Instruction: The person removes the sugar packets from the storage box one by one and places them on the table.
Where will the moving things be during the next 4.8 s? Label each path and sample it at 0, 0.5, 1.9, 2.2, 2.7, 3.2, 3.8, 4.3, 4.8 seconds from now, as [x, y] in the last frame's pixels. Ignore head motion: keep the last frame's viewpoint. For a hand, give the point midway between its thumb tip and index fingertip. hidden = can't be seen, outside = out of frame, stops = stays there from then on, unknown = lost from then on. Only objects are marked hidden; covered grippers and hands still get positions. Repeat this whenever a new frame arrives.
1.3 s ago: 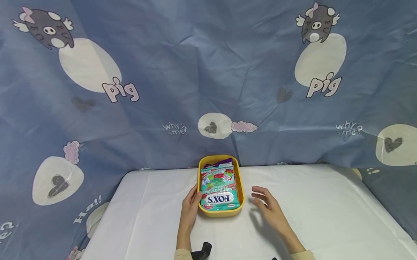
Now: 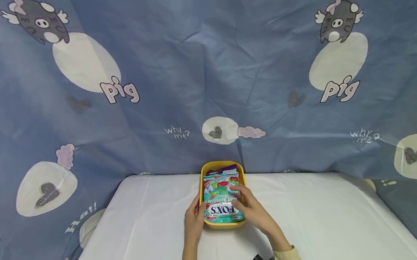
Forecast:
teal Fox's mint candy packet: [222, 198] [222, 198] [217, 197] [217, 197] [218, 197] [226, 194] [236, 192] [242, 189] [248, 188]
right hand: [226, 194] [225, 194] [221, 191] [224, 191] [227, 189] [237, 186] [246, 183] [253, 182] [258, 181]

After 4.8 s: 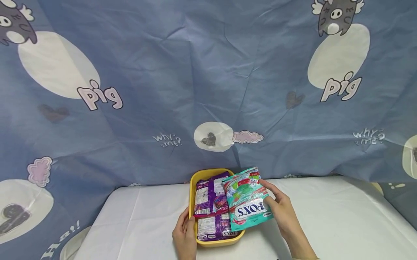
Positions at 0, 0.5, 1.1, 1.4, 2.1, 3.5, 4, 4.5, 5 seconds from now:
teal Fox's mint candy packet: [247, 199] [252, 198] [259, 196] [260, 196] [261, 200] [263, 214] stops
right hand: [257, 190] [263, 189] [271, 187] [272, 186] [272, 189] [264, 202] [265, 195] [265, 188] [254, 191]

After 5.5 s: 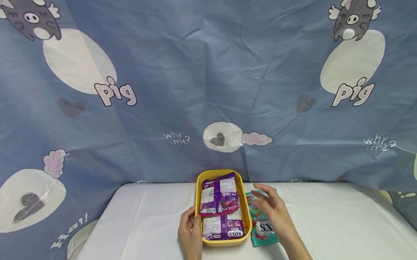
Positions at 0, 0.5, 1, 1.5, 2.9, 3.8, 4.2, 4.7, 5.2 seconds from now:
purple candy packet with pink edge: [219, 196] [219, 196] [219, 196] [218, 195] [217, 195] [220, 201] [222, 203] [228, 202] [239, 202]
right hand: [251, 191] [238, 191] [228, 193] [222, 195] [224, 187] [226, 191] [229, 192] [237, 192] [250, 192]

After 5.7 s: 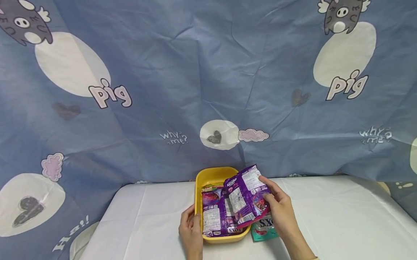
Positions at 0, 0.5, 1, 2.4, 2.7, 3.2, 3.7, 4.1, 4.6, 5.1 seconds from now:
purple candy packet with pink edge: [247, 196] [256, 191] [267, 189] [297, 189] [300, 190] [300, 196] [302, 200] stops
right hand: [258, 185] [267, 181] [278, 179] [309, 179] [312, 181] [310, 187] [314, 194] [316, 198] [316, 201] [321, 203]

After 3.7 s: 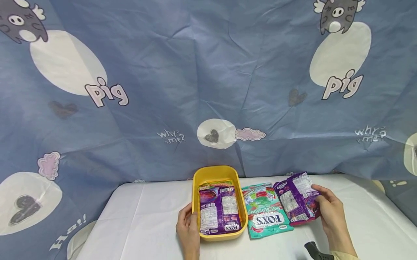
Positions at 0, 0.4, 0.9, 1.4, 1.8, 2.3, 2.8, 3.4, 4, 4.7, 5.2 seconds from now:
purple candy packet with pink edge: [298, 199] [298, 201] [297, 202] [297, 202] [297, 201] [298, 202] [297, 205] [300, 207] stops
right hand: [310, 192] [312, 196] [312, 199] [317, 201] [315, 200] [317, 199] [314, 201] [278, 200] [252, 197] [231, 198] [221, 196]

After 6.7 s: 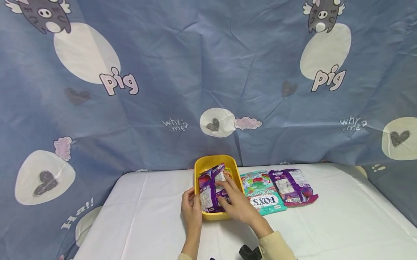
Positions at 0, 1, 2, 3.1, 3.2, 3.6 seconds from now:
purple Fox's candy packet: [214, 188] [217, 185] [228, 190] [238, 192] stops
right hand: [213, 190] [220, 183] [235, 186] [247, 190] stops

